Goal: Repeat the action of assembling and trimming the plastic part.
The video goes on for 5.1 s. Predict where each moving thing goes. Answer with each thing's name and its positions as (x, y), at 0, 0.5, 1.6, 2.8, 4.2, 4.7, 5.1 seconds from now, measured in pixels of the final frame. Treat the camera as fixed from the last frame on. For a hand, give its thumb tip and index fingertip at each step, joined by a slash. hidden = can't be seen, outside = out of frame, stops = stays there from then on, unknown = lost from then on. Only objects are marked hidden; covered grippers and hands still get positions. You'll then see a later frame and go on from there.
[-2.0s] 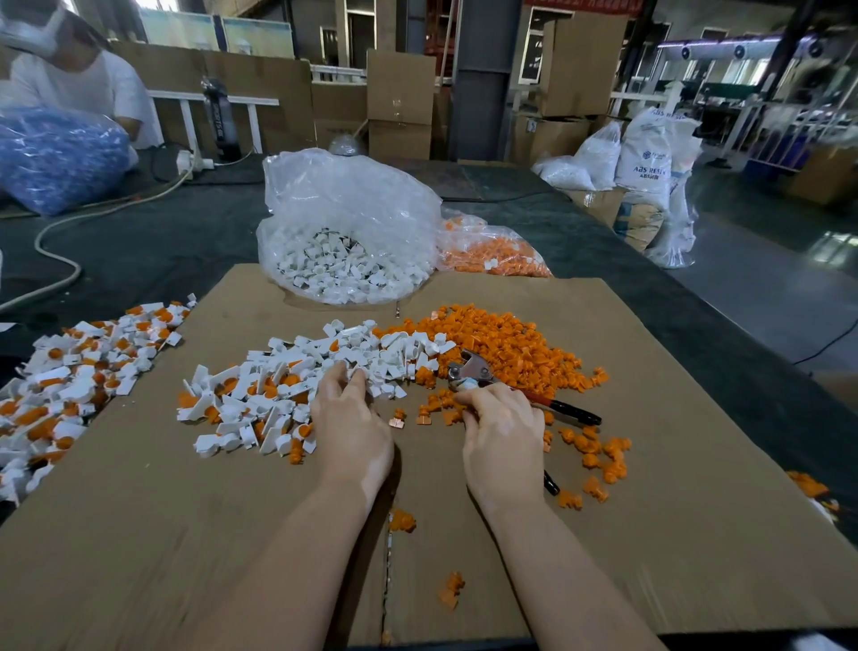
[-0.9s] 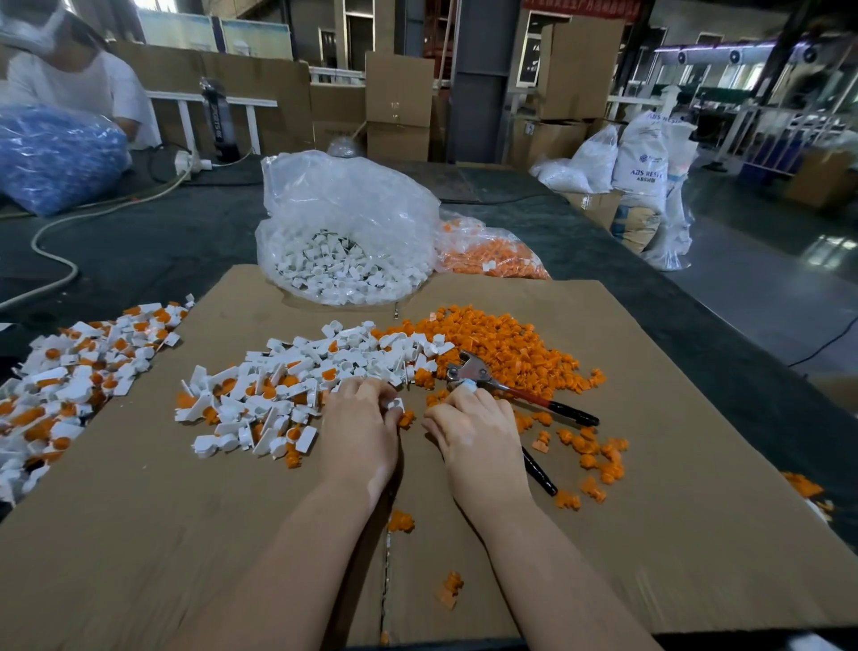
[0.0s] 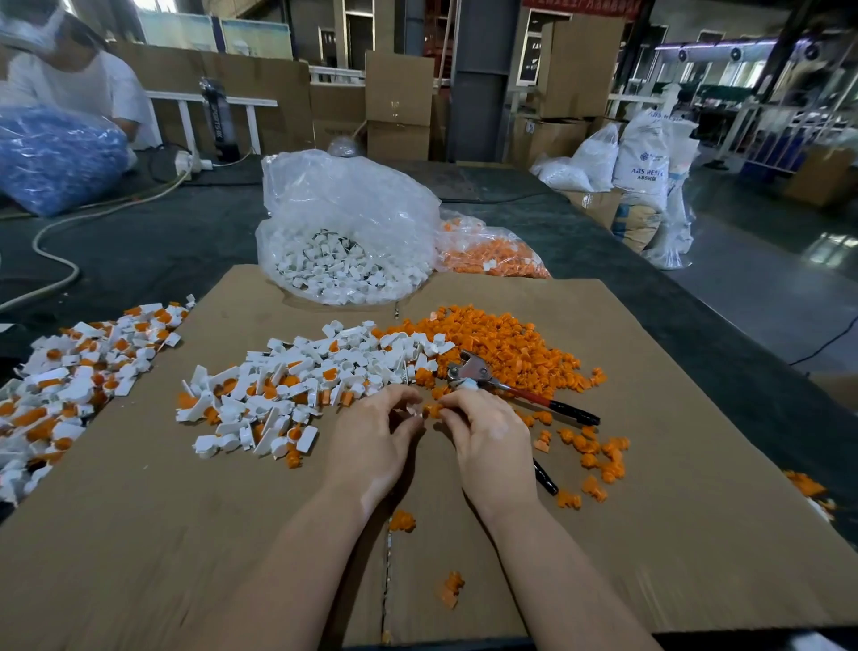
left hand: (421, 407)/(424, 391) (414, 407)/(421, 384) (421, 411)/(424, 409) (421, 409)/(420, 406) stops
right hand: (442, 409)/(439, 406) (437, 406)/(440, 409) (427, 417)/(442, 429) (428, 414)/(435, 421) (429, 414)/(431, 418) stops

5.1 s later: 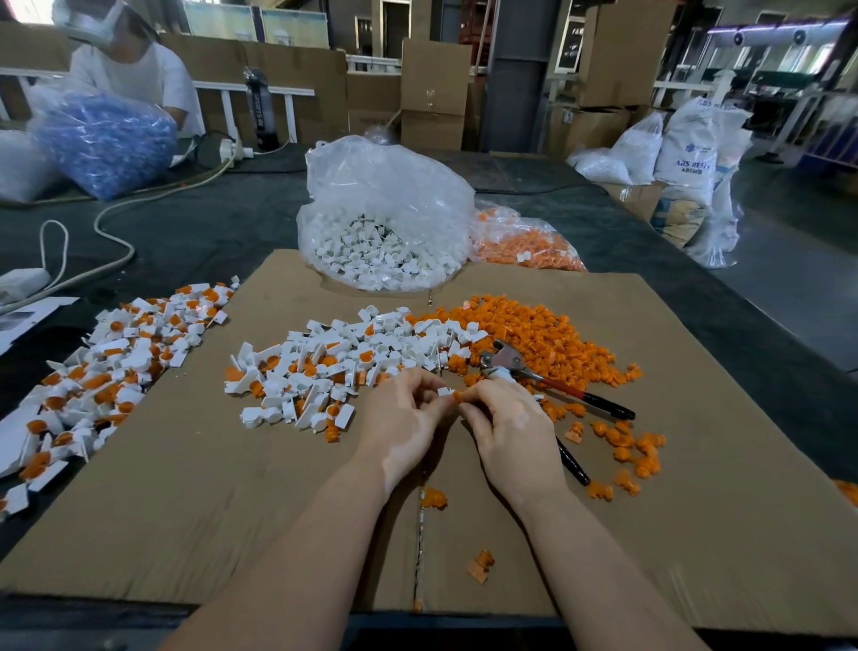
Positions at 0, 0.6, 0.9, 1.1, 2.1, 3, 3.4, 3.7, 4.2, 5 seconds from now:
pliers with red and black handles: (530, 384) (530, 384) (530, 384) (530, 384) (527, 383) (460, 395) (462, 400) stops
small white plastic part: (445, 392) (445, 392) (443, 393) (445, 391) (438, 383) (400, 368) stops
small orange plastic part: (457, 396) (457, 396) (455, 398) (457, 397) (450, 390) (411, 370) hidden hidden hidden (412, 375)
left hand: (454, 389)/(448, 388) (454, 391)/(451, 391) (454, 393)/(453, 391) (456, 392)/(451, 389) (446, 384)/(445, 381) (407, 371)/(412, 367) stops
right hand: (463, 403)/(461, 404) (460, 404)/(459, 397) (461, 408)/(450, 384) (461, 406)/(464, 401) (521, 393)/(543, 377) (449, 395)/(460, 428) (449, 416)/(465, 425) (450, 415)/(463, 413) (449, 416)/(462, 411) (450, 418)/(461, 396)

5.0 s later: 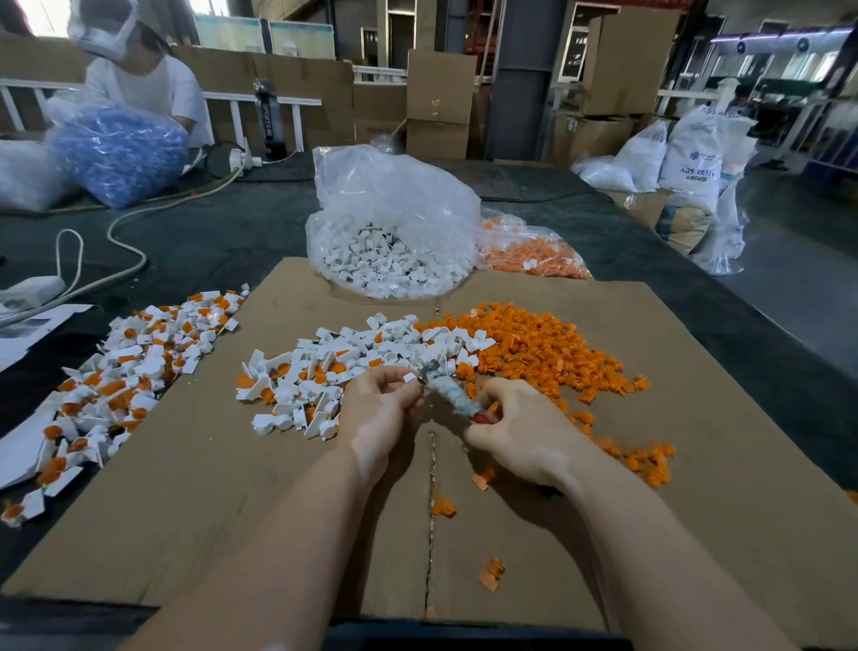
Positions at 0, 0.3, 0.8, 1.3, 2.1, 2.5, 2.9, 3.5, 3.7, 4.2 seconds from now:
pliers with red and black handles: (476, 409) (512, 394) (506, 388) (510, 379) stops
small white plastic part: (410, 377) (424, 382) (431, 386) (437, 394) (448, 401) (440, 393) (443, 396) (442, 400) (444, 405) (442, 411)
small orange plastic part: (421, 383) (434, 388) (439, 395) (446, 399) (456, 405) (450, 398) (451, 401) (449, 407) hidden hidden
left hand: (414, 385)/(421, 376) (423, 382)/(430, 372) (428, 383)/(435, 367) (438, 393)/(443, 384) (461, 412)/(460, 382) (450, 400)/(455, 370) (449, 401)/(457, 368) (456, 410)/(457, 374) (459, 414)/(464, 382) (461, 420)/(460, 388)
right hand: (459, 426)/(470, 404) (491, 404)/(515, 370) (489, 403)/(513, 370) (461, 402)/(463, 403) (459, 399)/(467, 422) (468, 397)/(455, 371) (461, 402)/(451, 388) (458, 407)/(453, 397) (456, 409)/(454, 405) (456, 416)/(461, 423)

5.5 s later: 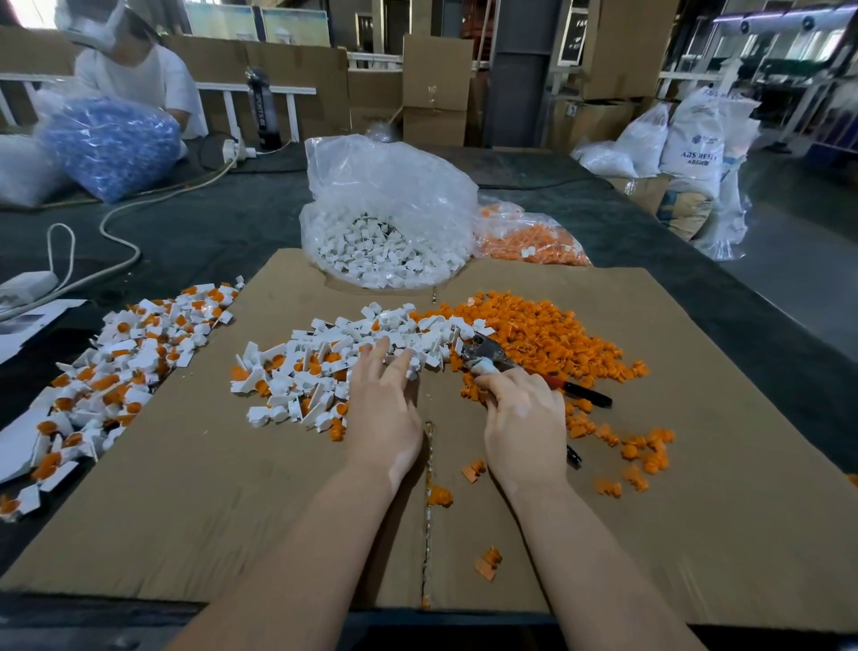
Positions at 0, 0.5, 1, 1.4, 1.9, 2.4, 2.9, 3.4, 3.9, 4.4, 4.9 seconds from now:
small white plastic part: hidden hidden hidden hidden hidden hidden hidden (447, 387) (440, 389) (433, 390) (430, 386)
left hand: (394, 388)/(399, 336) (453, 382)/(436, 336) (443, 379)/(430, 357) (448, 383)/(440, 353) (442, 386)/(444, 364) (435, 377)/(432, 339) (454, 372)/(458, 363) (437, 379)/(447, 352) (445, 386)/(450, 374) (438, 388)/(443, 380) (435, 378)/(435, 380)
right hand: (500, 402)/(480, 380) (484, 404)/(479, 385) (487, 405)/(481, 384) (483, 404)/(475, 385) (488, 408)/(480, 393) (487, 401)/(477, 387) (489, 405)/(478, 398) (488, 413)/(475, 401) (478, 409)/(467, 394) (464, 401)/(467, 395) (463, 395)/(467, 402)

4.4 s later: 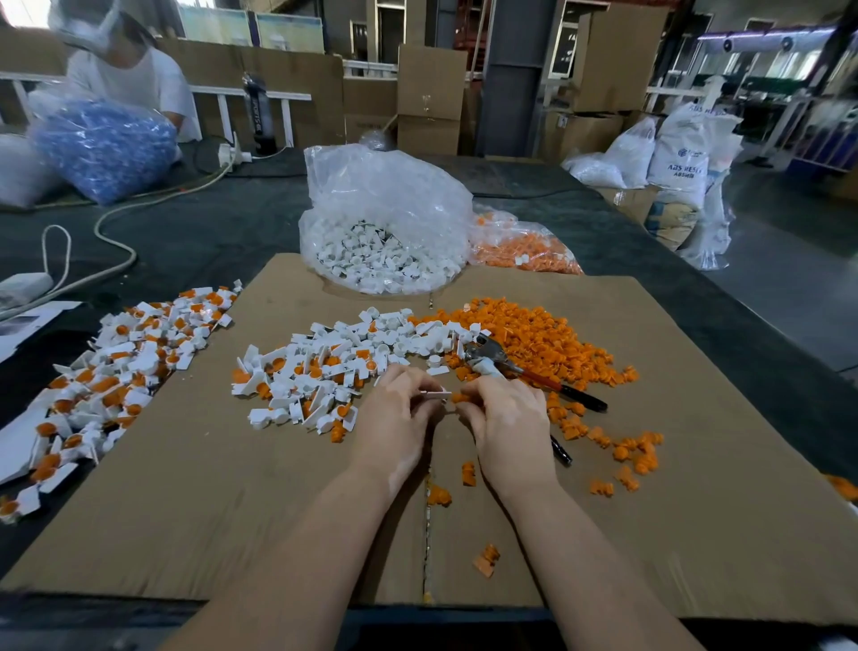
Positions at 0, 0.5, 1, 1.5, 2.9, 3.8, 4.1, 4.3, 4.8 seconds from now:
pliers with red and black handles: (503, 369) (503, 369) (503, 369) (503, 369) (503, 369) (512, 382) (498, 384) (486, 394) (491, 397)
small white plastic part: (432, 393) (429, 389) (438, 385) (442, 395) (436, 392) (438, 386) (432, 371) (424, 367) (422, 368)
small orange plastic part: (459, 397) (452, 394) (452, 391) (450, 402) (451, 397) (449, 390) (443, 377) hidden hidden
left hand: (437, 391)/(441, 384) (434, 381)/(434, 383) (438, 384)/(438, 380) (442, 400)/(444, 398) (444, 391)/(451, 381) (447, 382)/(446, 376) (440, 373)/(435, 364) (435, 372)/(433, 361) (429, 371)/(428, 361)
right hand: (461, 404)/(465, 398) (461, 398)/(465, 405) (459, 393)/(466, 406) (457, 402)/(469, 418) (451, 404)/(447, 387) (501, 392)/(538, 375) (491, 384)/(504, 387) (481, 395)/(490, 414) (481, 402)/(498, 432)

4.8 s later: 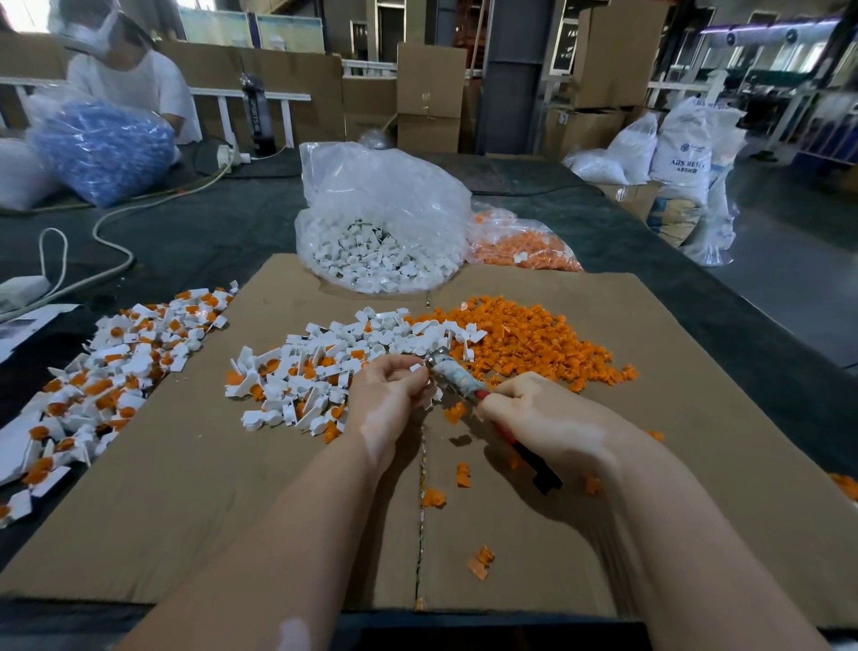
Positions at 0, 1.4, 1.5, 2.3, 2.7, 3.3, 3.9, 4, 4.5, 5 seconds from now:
pliers with red and black handles: (484, 397) (477, 398) (476, 399) (482, 396) (506, 384) (503, 373) stops
small white plastic part: (417, 368) (408, 367) (407, 367) (406, 367) (433, 385) (443, 394) (432, 393) (432, 393) (432, 393) (439, 391)
small orange plastic part: hidden hidden hidden (417, 367) (434, 394) (443, 403) hidden hidden hidden hidden
left hand: (424, 371)/(423, 361) (418, 371)/(417, 361) (416, 372)/(417, 362) (414, 370)/(413, 362) (422, 372)/(439, 355) (431, 379)/(439, 359) (421, 380)/(425, 370) (404, 379)/(411, 366) (423, 381)/(416, 356) (445, 390)/(435, 382)
right hand: (475, 402)/(493, 433) (467, 418)/(478, 417) (465, 415)/(478, 415) (448, 406)/(481, 400) (481, 394)/(529, 372) (454, 405)/(448, 393) (479, 404)/(490, 402) (479, 423)/(491, 417) (475, 421)/(478, 418) (470, 401)/(469, 394)

